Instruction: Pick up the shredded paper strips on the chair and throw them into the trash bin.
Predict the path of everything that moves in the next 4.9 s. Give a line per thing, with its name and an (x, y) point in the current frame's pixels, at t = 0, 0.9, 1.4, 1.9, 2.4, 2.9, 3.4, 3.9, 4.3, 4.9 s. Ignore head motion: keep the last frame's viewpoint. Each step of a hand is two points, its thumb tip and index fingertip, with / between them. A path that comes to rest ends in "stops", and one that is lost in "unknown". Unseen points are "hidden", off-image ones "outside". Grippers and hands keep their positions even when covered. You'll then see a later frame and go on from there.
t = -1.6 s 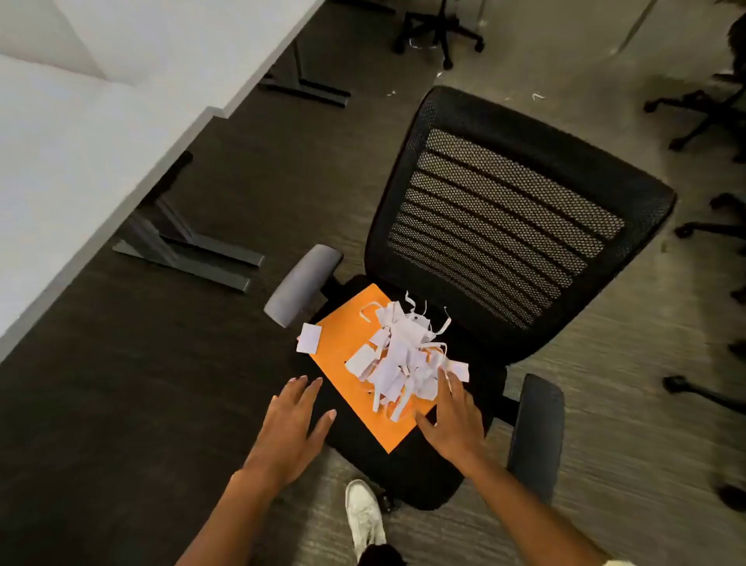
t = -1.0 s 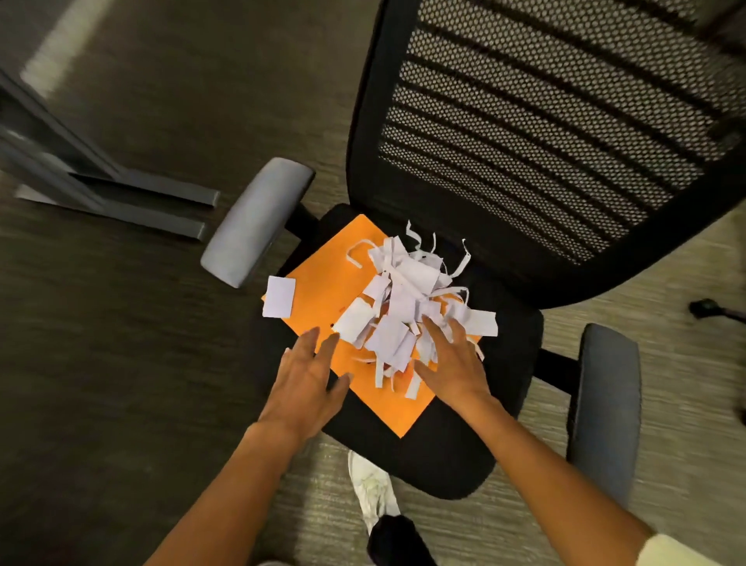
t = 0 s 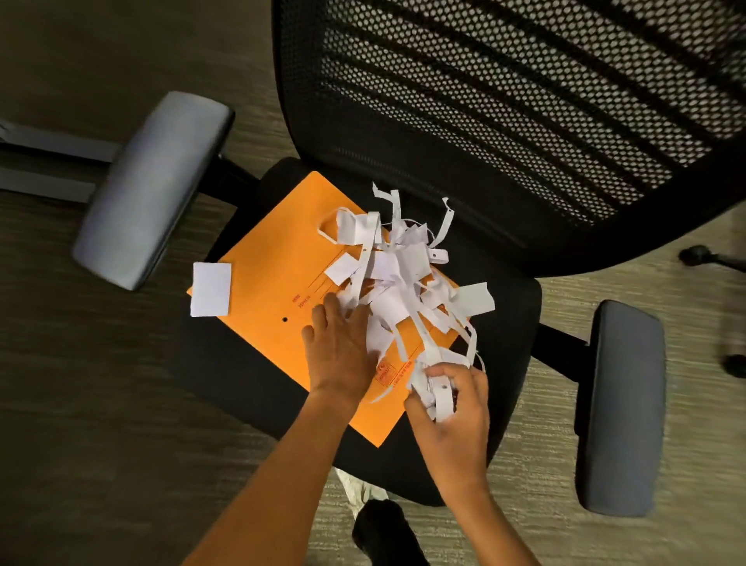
bunch of shredded white paper: (408, 356) (332, 382) (158, 538) outside outside outside outside outside outside hidden
left hand: (379, 347)/(363, 302) (269, 388)/(251, 394) outside outside outside outside outside outside outside (151, 453)/(150, 425)
right hand: (406, 397)/(424, 377) (304, 446)/(315, 428) outside outside outside outside outside outside outside (281, 391)/(315, 344)

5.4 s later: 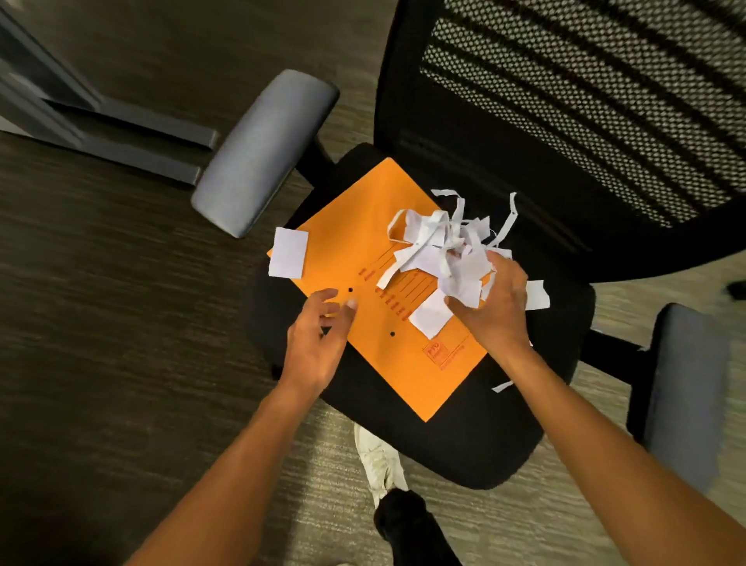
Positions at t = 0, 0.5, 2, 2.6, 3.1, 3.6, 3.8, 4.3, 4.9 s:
tangle of shredded white paper strips: (455, 254) (446, 256) (486, 324) (455, 326) (451, 328) (400, 341) (333, 367) (114, 534) outside
left hand: (352, 299)/(340, 290) (385, 271)/(370, 263) (438, 298)/(442, 279) (436, 350)/(427, 304) (424, 345)/(429, 326) (346, 357)/(338, 367) (278, 402)/(268, 416) outside outside
right hand: (449, 296)/(491, 252) (445, 289)/(450, 269) (506, 355)/(518, 347) (453, 347)/(481, 312) (447, 346)/(458, 337) (400, 360)/(408, 347) (337, 388)/(346, 375) outside/(125, 542) outside

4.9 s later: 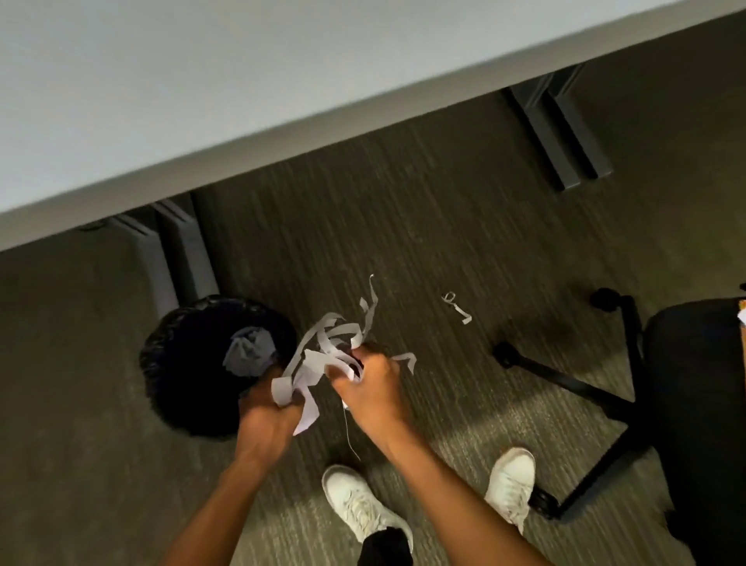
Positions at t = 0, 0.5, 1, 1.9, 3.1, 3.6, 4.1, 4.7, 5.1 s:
tangle of shredded white paper strips: (324, 356) (239, 369) (213, 369) (240, 364) stops
square white paper piece: outside outside outside outside outside outside outside (739, 313) outside
left hand: (300, 392)/(293, 383) (191, 393)/(174, 388) (180, 393)/(163, 378) (278, 347)/(254, 330) (704, 350)/(697, 333) outside outside outside outside
right hand: (325, 369)/(332, 352) (195, 384)/(212, 355) (156, 387)/(170, 354) (310, 345)/(323, 321) outside outside outside outside outside

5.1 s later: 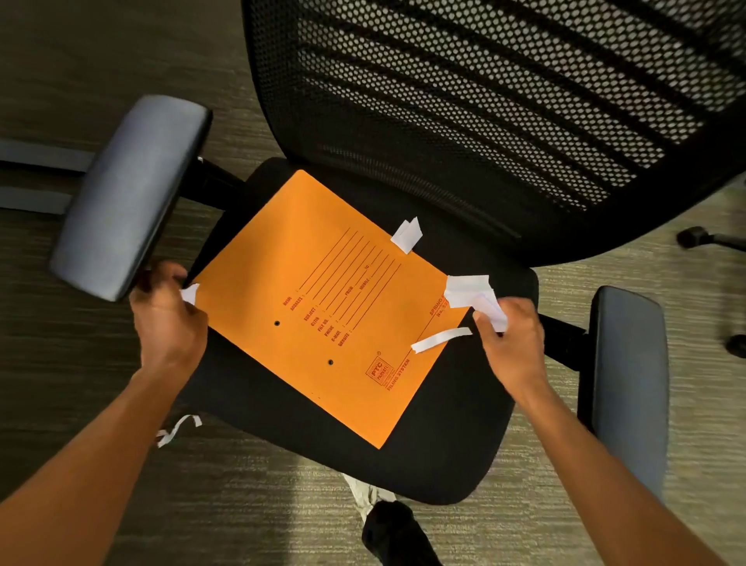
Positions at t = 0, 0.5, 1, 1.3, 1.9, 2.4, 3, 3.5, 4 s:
square white paper piece: (190, 294) hidden hidden hidden (339, 267) (270, 346) (134, 512) outside outside
stack of white paper scraps: (487, 306) (465, 297) (488, 317) (471, 336) (446, 360) (428, 370) (244, 466) outside outside
small folded white paper scrap: (407, 235) (407, 235) (406, 233) (406, 234) (345, 263) (273, 340) (137, 503) outside outside
left hand: (181, 311)/(184, 276) (312, 240)/(292, 222) (419, 233)/(395, 207) (412, 242)/(401, 224) (348, 268)/(340, 263) (267, 351)/(260, 360) (113, 546)/(110, 552) outside outside
right hand: (481, 314)/(488, 307) (460, 305)/(467, 298) (488, 317)/(495, 312) (464, 339)/(490, 302) (447, 360)/(447, 329) (421, 369)/(428, 351) (221, 484)/(233, 463) outside outside

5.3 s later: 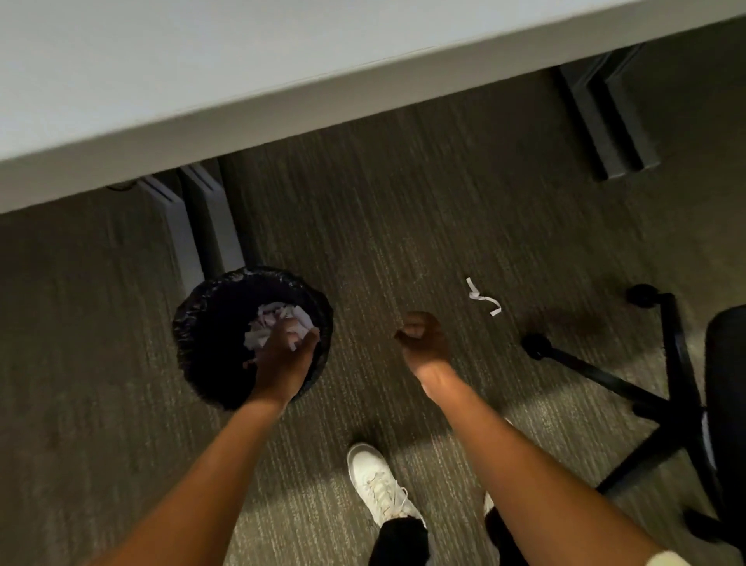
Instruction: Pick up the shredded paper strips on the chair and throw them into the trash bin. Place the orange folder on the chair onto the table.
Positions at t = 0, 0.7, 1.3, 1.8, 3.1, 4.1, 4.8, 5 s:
curled white paper strip: (484, 298) (484, 298) (484, 298) (490, 295) (360, 327) hidden hidden hidden
left hand: (313, 329)/(302, 324) (427, 332)/(417, 325) (425, 332)/(413, 326) (406, 329)/(396, 321) (322, 380)/(329, 365) (314, 360)/(310, 355) (677, 363)/(666, 358) outside
right hand: (397, 334)/(404, 321) (524, 329)/(522, 322) (494, 323)/(489, 308) (480, 308)/(479, 295) (364, 358)/(356, 332) (368, 347)/(365, 327) outside outside

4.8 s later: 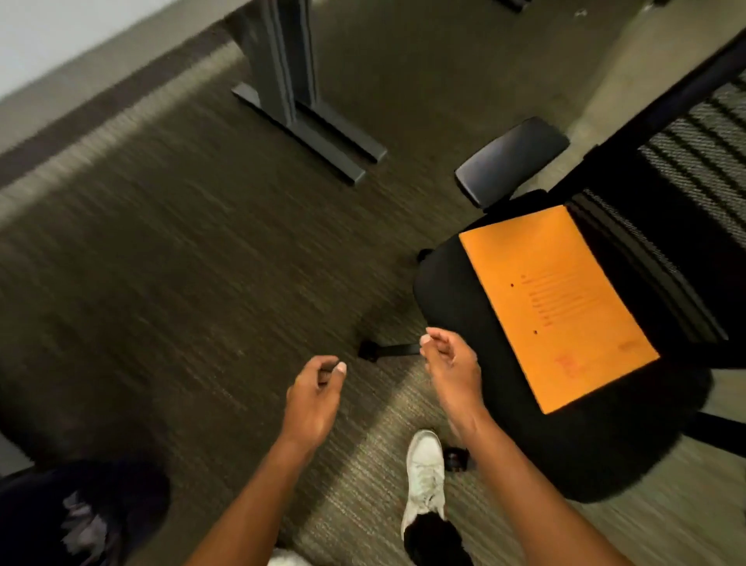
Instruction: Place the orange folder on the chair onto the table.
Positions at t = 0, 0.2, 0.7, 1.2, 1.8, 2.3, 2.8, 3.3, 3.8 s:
orange folder: (557, 306) (557, 306) (557, 306) (557, 306) (557, 306) (464, 301) (37, 125) hidden hidden
left hand: (343, 367)/(343, 363) (429, 322)/(425, 323) (542, 347)/(523, 345) (560, 359)/(559, 358) (522, 361)/(512, 354) (428, 337)/(436, 358) unknown
right hand: (425, 337)/(424, 330) (534, 339)/(531, 335) (649, 345)/(660, 343) (644, 338)/(658, 338) (631, 383)/(625, 389) (699, 381)/(674, 405) unknown

